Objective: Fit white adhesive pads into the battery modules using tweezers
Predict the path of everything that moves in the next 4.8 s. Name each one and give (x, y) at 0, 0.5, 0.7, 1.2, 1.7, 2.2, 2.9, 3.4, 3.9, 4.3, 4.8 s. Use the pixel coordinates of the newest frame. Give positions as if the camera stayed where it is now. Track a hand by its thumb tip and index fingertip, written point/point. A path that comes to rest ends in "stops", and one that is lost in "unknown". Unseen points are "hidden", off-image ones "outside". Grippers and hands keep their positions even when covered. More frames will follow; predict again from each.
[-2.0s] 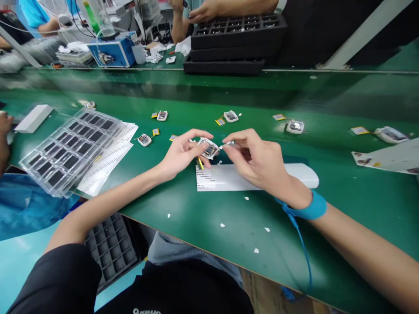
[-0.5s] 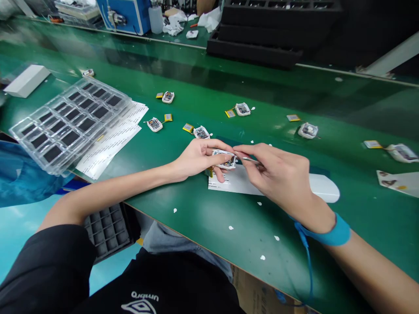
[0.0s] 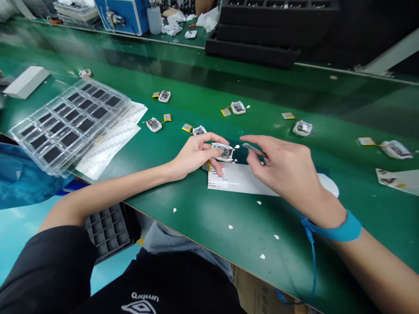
metal tweezers: (257, 151) (240, 173) (240, 173) (260, 155) (283, 141) (257, 155) (252, 154) (301, 128) (285, 136) (282, 135) (278, 136)
white module with yellow battery: (223, 153) (225, 160) (224, 160) (225, 162) (228, 161) (220, 168) (218, 169) (231, 157) (235, 163) (235, 163) (234, 168)
left hand: (225, 152)/(228, 148) (230, 161)/(224, 152) (234, 164)/(224, 155) (246, 160)/(224, 157) (239, 163)/(234, 164) (227, 172)/(220, 171) (222, 173)/(216, 174) (240, 166)/(243, 152) (239, 178)/(248, 157) (238, 179)/(247, 158) (235, 174)/(247, 165)
right hand: (249, 151)/(236, 141) (253, 162)/(228, 153) (251, 163)/(230, 155) (232, 154)/(232, 163) (254, 136)/(241, 162) (239, 151)/(245, 175) (239, 152)/(238, 167) (286, 123)/(275, 137) (260, 132)/(255, 148) (258, 131)/(253, 149) (254, 134)/(250, 150)

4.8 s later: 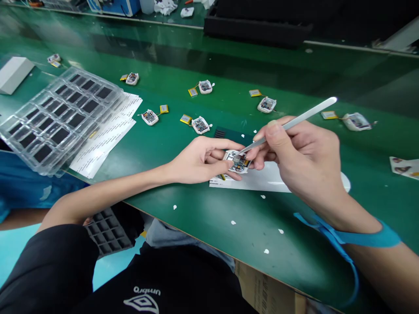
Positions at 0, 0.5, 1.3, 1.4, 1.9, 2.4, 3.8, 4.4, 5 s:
metal tweezers: (289, 125) (287, 122) (287, 122) (291, 124) (288, 165) (255, 186) (267, 168) (276, 124) (270, 125)
white module with yellow battery: (237, 161) (222, 127) (227, 158) (231, 161) (218, 123) (217, 133) (219, 127) (207, 113) (172, 79)
white module with yellow battery: (205, 86) (205, 86) (205, 86) (205, 86) (205, 86) (205, 86) (205, 86) (205, 86) (172, 105)
left hand: (238, 168)/(251, 158) (227, 123)/(224, 127) (227, 154)/(230, 152) (231, 159)/(233, 157) (214, 121)/(220, 131) (218, 132)/(218, 136) (223, 126)/(218, 123) (208, 110)/(199, 115) (170, 86)/(172, 75)
right hand: (262, 124)/(255, 142) (261, 120)/(257, 134) (261, 125)/(250, 127) (268, 120)/(257, 121) (255, 145)/(246, 132) (237, 163)/(215, 155) (239, 155)/(220, 144) (257, 121)/(247, 125) (254, 123)/(239, 130)

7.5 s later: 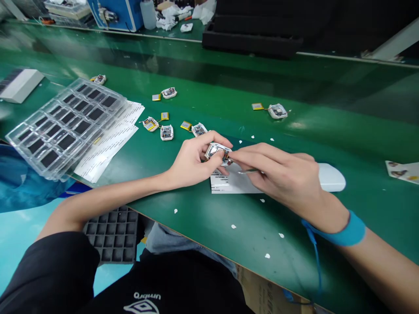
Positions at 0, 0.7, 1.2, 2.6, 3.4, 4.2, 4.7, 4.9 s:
metal tweezers: (250, 171) (250, 170) (256, 167) (241, 174) (248, 167) (248, 171) (240, 177) (234, 183)
white module with yellow battery: (218, 154) (224, 162) (226, 164) (221, 159) (220, 158) (218, 161) (218, 161) (217, 165)
left hand: (226, 152)/(229, 149) (235, 168)/(230, 160) (245, 172)/(237, 160) (230, 162)/(231, 145) (226, 162)/(225, 152) (223, 165)/(223, 154) (225, 165)/(223, 156) (225, 164)/(220, 164)
right hand: (250, 158)/(224, 156) (250, 159)/(227, 155) (255, 156)/(235, 153) (244, 156)/(227, 156) (243, 157)/(230, 155) (259, 158)/(230, 158) (251, 161)/(225, 161) (246, 163)/(220, 160)

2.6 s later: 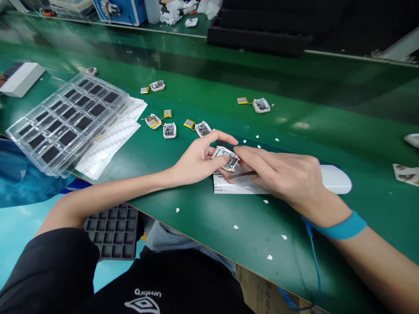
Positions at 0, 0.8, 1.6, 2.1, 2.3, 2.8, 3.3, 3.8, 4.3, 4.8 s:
metal tweezers: (245, 174) (252, 167) (252, 171) (245, 177) (238, 183) (278, 155) (305, 130) (273, 159) (259, 161) (300, 134)
white module with yellow battery: (226, 159) (226, 158) (224, 160) (223, 160) (222, 164) (228, 169) (238, 194) (228, 182) (228, 175) (229, 168)
left hand: (234, 161)/(236, 144) (231, 162)/(229, 152) (227, 165)/(227, 154) (229, 165)/(227, 155) (230, 163)/(225, 164) (243, 177)/(243, 166) (241, 198)/(236, 192) (229, 183)/(227, 180) (233, 179)/(226, 178) (239, 169)/(239, 169)
right hand: (248, 155)/(232, 155) (248, 157)/(235, 154) (265, 158)/(234, 158) (256, 162)/(229, 160) (251, 163)/(225, 159) (232, 161)/(235, 164) (272, 126)/(253, 159) (251, 147)/(250, 173) (239, 170)/(243, 183) (283, 127)/(269, 146)

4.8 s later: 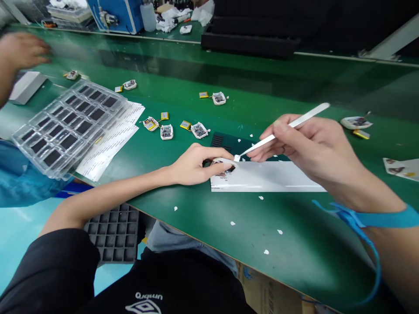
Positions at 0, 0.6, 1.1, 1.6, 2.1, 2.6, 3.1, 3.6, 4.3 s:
metal tweezers: (285, 130) (287, 134) (279, 135) (278, 135) (291, 126) (267, 136) (266, 136) (271, 143) (283, 163)
white module with yellow battery: (224, 166) (231, 166) (230, 167) (229, 166) (224, 140) (222, 150) (222, 151) (218, 153) (206, 124)
left hand: (233, 166)/(234, 167) (233, 181)/(248, 157) (233, 180)/(247, 157) (232, 178)/(246, 158) (226, 142)/(233, 137) (218, 148)/(222, 150) (218, 151)/(225, 152) (217, 152)/(222, 154) (204, 118)/(208, 127)
right hand: (268, 124)/(259, 143) (254, 130)/(247, 154) (247, 130)/(244, 153) (247, 131)/(242, 155) (259, 126)/(255, 150) (248, 139)/(244, 155) (248, 139)/(241, 152) (253, 138)/(240, 139) (261, 148)/(237, 140)

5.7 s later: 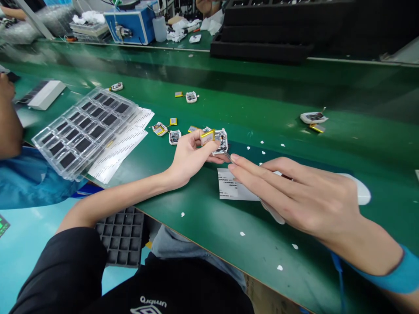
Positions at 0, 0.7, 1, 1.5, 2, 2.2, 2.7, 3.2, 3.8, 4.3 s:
metal tweezers: (268, 208) (270, 187) (270, 184) (295, 166) (286, 185) (282, 187) (287, 183) (291, 186) (281, 184) (279, 185)
white module with yellow battery: (219, 141) (222, 139) (223, 139) (226, 143) (225, 145) (227, 147) (226, 147) (225, 148) (226, 153) (227, 154)
left hand: (221, 141)/(215, 143) (231, 138)/(216, 141) (230, 139)/(215, 141) (233, 142)/(216, 143) (237, 144)/(215, 144) (238, 146)/(216, 144) (235, 147)/(217, 144) (235, 147)/(218, 146) (230, 153)/(216, 152) (230, 154)/(216, 153)
right hand: (255, 175)/(218, 176) (247, 169)/(229, 155) (247, 169)/(229, 154) (259, 159)/(237, 159) (256, 168)/(238, 159) (255, 171)/(238, 160) (260, 165)/(239, 160) (263, 166)/(249, 156) (251, 170)/(240, 172) (252, 172)/(234, 171)

